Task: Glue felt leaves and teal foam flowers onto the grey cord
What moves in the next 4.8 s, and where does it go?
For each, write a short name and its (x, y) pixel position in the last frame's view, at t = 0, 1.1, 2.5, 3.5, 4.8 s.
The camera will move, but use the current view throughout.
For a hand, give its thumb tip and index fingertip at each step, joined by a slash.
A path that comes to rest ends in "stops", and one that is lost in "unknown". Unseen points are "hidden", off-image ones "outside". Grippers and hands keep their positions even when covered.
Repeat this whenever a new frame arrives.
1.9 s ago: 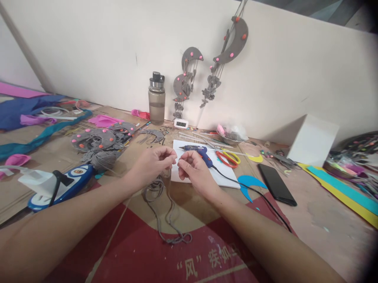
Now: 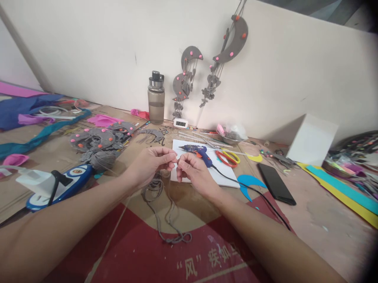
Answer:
grey felt leaf: hidden hidden (166, 158) (185, 151) (185, 151)
small teal foam flower: (177, 162) (179, 164) (181, 164) (187, 151) (186, 152)
left hand: (178, 157)/(177, 161) (181, 163)/(177, 165) (166, 159)/(166, 159) (183, 152)/(184, 152) (187, 152)/(184, 152)
right hand: (180, 160)/(181, 166) (181, 160)/(182, 163) (184, 160)/(182, 165) (184, 156)/(189, 147) (192, 154)/(191, 156)

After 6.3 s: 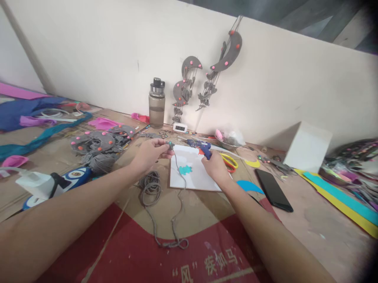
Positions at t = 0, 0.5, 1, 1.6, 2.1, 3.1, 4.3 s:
blue hot glue gun: (203, 148) (198, 143) (193, 147) (192, 147) stops
right hand: (205, 158)/(204, 157) (193, 156)/(196, 147) (190, 159)/(190, 151) (190, 159)/(191, 153) (189, 160)/(191, 154) stops

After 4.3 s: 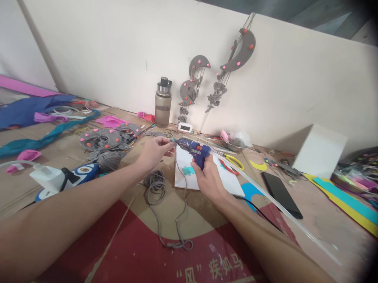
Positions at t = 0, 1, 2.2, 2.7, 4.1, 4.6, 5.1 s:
blue hot glue gun: (198, 149) hidden (209, 163) stops
grey felt leaf: (174, 142) (173, 141) (177, 142) (180, 143) (182, 148) stops
small teal foam flower: (174, 141) (173, 140) (177, 142) (180, 142) (182, 147) stops

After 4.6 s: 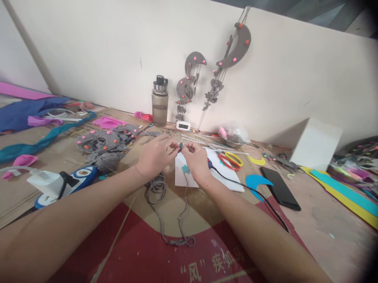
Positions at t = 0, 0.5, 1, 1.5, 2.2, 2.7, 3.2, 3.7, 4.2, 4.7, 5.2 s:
left hand: (178, 148)/(176, 149) (176, 149)/(175, 149) (170, 137)/(170, 140) (177, 148)/(176, 149) (175, 148)/(174, 149) (169, 133)/(170, 144) (180, 152)/(179, 153) (176, 151)/(177, 151) (179, 151)/(178, 153) (182, 150)/(180, 151) (178, 145)/(174, 145)

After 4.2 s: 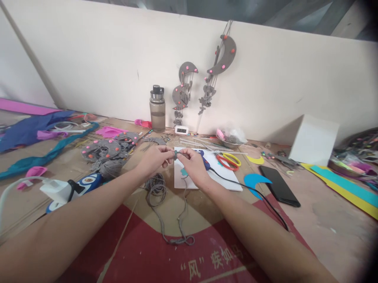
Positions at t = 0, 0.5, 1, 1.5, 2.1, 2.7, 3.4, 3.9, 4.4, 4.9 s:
blue hot glue gun: (204, 160) (204, 160) (204, 160) (197, 156) (198, 142) (190, 144) (189, 145) (188, 146) (187, 147) (194, 144)
grey felt leaf: (175, 155) (177, 152) (174, 150) (164, 139) (163, 140) (164, 140) (166, 140) (166, 140) (166, 140) (163, 140)
small teal foam flower: (175, 153) (177, 152) (174, 149) (164, 139) (163, 140) (164, 140) (166, 139) (166, 139) (166, 139) (163, 139)
left hand: (176, 155)/(175, 157) (179, 154)/(177, 155) (175, 149)/(172, 150) (164, 141)/(162, 142) stops
right hand: (178, 155)/(178, 156) (182, 153)/(182, 152) (179, 155)/(177, 158) (200, 161)/(204, 162) (196, 155)/(196, 147) (188, 156)/(187, 151) (188, 157)/(188, 151) (188, 158)/(188, 152) (188, 158)/(188, 154) (192, 154)/(194, 149)

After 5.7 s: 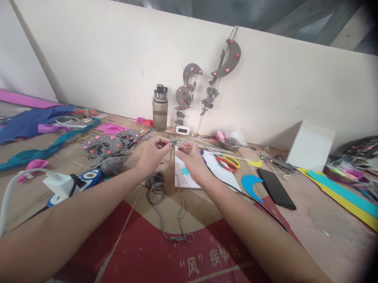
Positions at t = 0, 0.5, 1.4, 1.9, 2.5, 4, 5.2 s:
grey felt leaf: (174, 143) (173, 142) (176, 149) (177, 151) (178, 151) (180, 152) (176, 147)
small teal foam flower: (174, 142) (173, 142) (176, 148) (177, 150) (178, 150) (180, 151) (176, 147)
left hand: (172, 144)/(171, 144) (174, 143)/(171, 143) (176, 149)/(175, 151) (179, 151)/(177, 151) (180, 151)/(179, 152) (180, 151)/(176, 153) (176, 147)/(172, 148)
right hand: (177, 150)/(185, 145) (178, 145)/(178, 147) (180, 148)/(179, 147) (180, 150)/(179, 150) (181, 149)/(180, 151) (184, 150)/(182, 148) (182, 151)/(180, 151)

